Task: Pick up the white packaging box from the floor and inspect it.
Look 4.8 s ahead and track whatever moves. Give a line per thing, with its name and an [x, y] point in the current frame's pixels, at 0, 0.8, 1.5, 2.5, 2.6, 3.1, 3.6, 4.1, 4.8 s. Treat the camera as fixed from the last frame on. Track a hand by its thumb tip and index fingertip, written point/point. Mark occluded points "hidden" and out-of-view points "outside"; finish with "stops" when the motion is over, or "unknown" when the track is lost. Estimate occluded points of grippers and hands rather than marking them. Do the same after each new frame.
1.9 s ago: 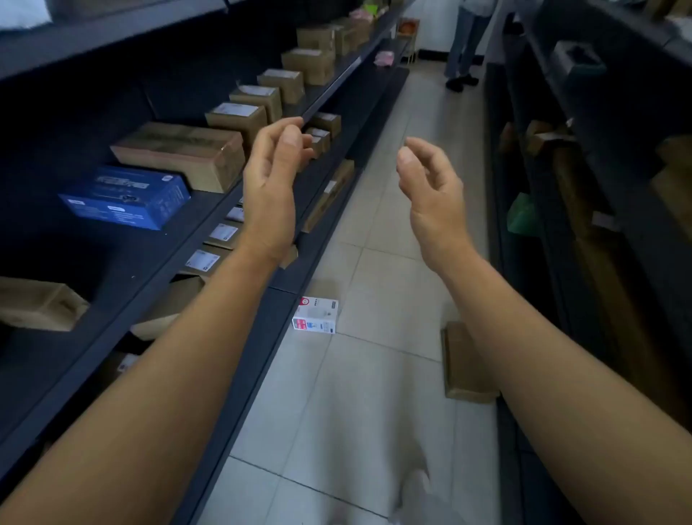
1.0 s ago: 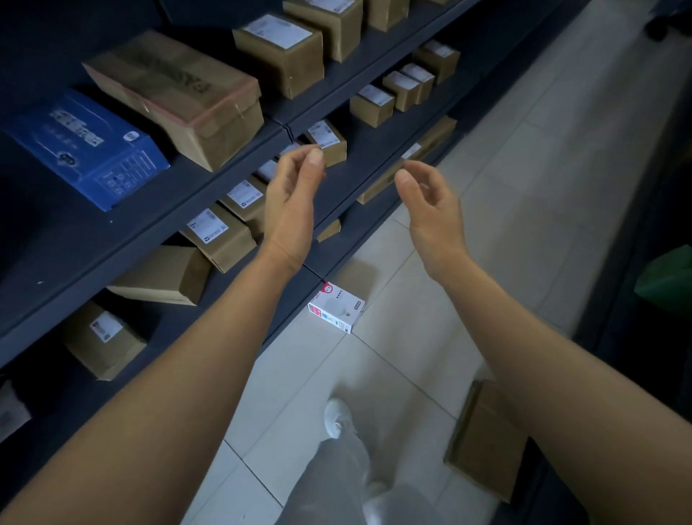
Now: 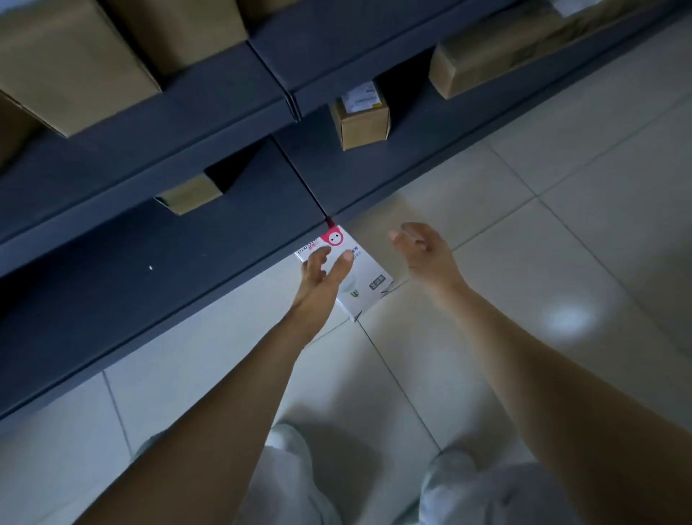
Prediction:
white and pink LED bulb box: [349, 272] [374, 283] [500, 175] hidden hidden hidden hidden hidden hidden
left hand: [345, 251]/[338, 244] [371, 277]/[358, 283] [522, 126]/[475, 134] unknown
right hand: [390, 232]/[398, 226] [387, 270]/[388, 281] [566, 152]/[543, 168] unknown

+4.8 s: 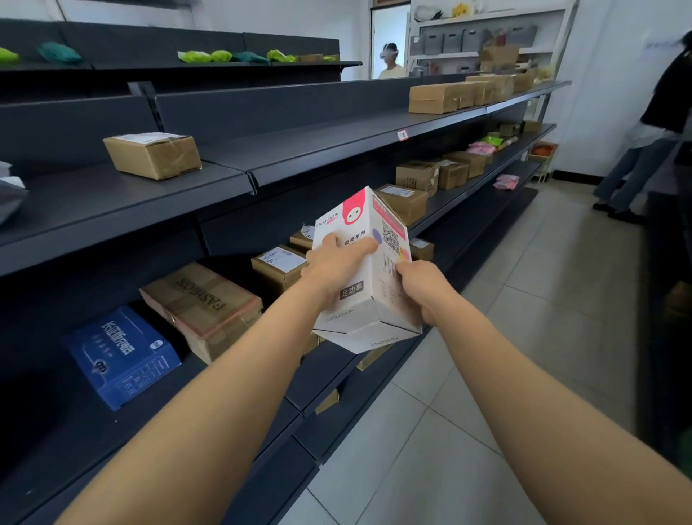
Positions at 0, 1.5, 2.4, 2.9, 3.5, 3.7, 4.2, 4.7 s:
white and pink LED bulb box: [368, 270] [391, 252] [388, 260] [391, 265] [390, 240] [390, 228] [403, 201] [482, 130]
left hand: [378, 237]/[352, 243] [375, 254]/[354, 217] [359, 244]/[343, 212] [350, 212]/[365, 235] [351, 235]/[374, 232] [351, 215]/[374, 214] [370, 199]/[376, 186] [442, 136]/[433, 122]
right hand: [399, 261]/[394, 272] [426, 203]/[410, 227] [425, 225]/[402, 237] [440, 211]/[425, 230] [428, 227]/[415, 226] [424, 210]/[410, 211] [444, 196]/[425, 190] [536, 139]/[515, 124]

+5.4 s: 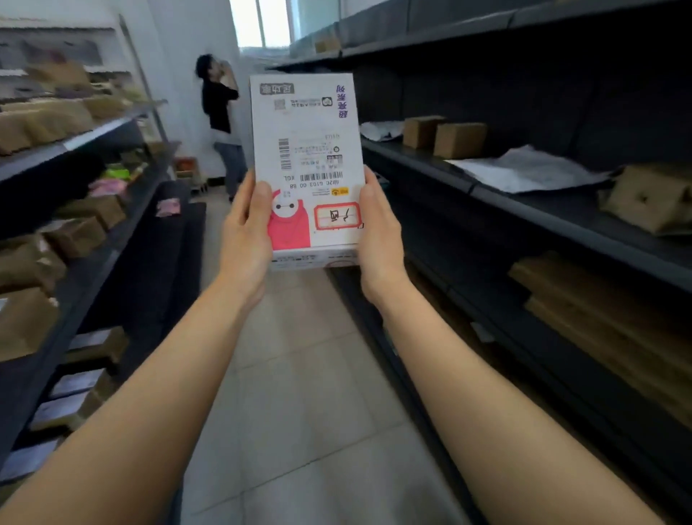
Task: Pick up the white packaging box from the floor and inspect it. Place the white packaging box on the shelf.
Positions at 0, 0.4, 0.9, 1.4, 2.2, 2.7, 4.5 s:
white and pink LED bulb box: [309, 171] [330, 184] [319, 149] [188, 124] outside outside outside
left hand: [264, 185]/[262, 170] [303, 196]/[302, 183] [297, 165]/[288, 153] [165, 145]/[149, 135] outside outside outside
right hand: [362, 185]/[355, 166] [377, 204]/[378, 190] [355, 164]/[349, 156] [225, 140]/[215, 134] outside outside outside

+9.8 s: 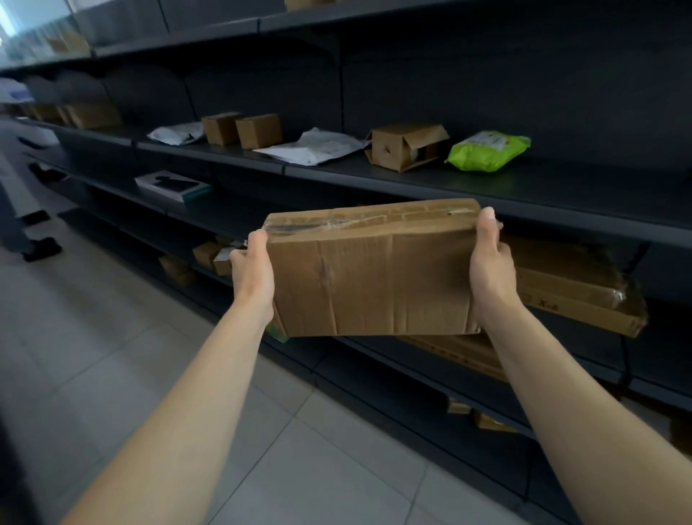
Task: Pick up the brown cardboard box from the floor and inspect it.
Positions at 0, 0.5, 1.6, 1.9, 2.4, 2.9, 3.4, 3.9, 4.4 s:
flat brown cardboard box: [374, 268] [370, 248] [387, 266] [398, 263] [403, 248] [411, 221] [376, 227] [348, 248] [352, 241]
left hand: [259, 231]/[261, 248] [258, 266]/[263, 239] [280, 207]/[278, 225] [291, 194]/[297, 217] [310, 243]/[289, 211] [347, 255]/[298, 202] [308, 227]/[254, 216] [311, 232]/[284, 220] [314, 261]/[274, 211]
right hand: [489, 210]/[484, 242] [470, 242]/[470, 220] [481, 232]/[485, 255] [483, 225]/[509, 262] [495, 222]/[518, 251] [480, 194]/[515, 221] [414, 211]/[445, 206] [400, 239]/[392, 215] [410, 231]/[420, 202]

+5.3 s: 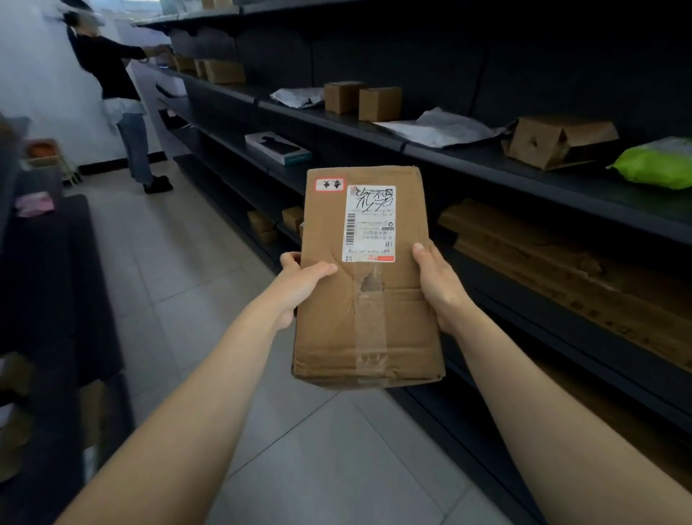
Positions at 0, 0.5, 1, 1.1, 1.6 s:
flat brown cardboard box: [367, 276] [275, 265] [220, 211] [197, 209] [65, 184]
left hand: [333, 259]/[306, 258] [242, 247]/[222, 260] [184, 205]/[165, 217] [156, 202]/[135, 216] [6, 173]/outside
right hand: [418, 240]/[422, 236] [309, 228]/[319, 226] [243, 180]/[249, 177] [219, 177]/[222, 174] [89, 154]/[77, 150]

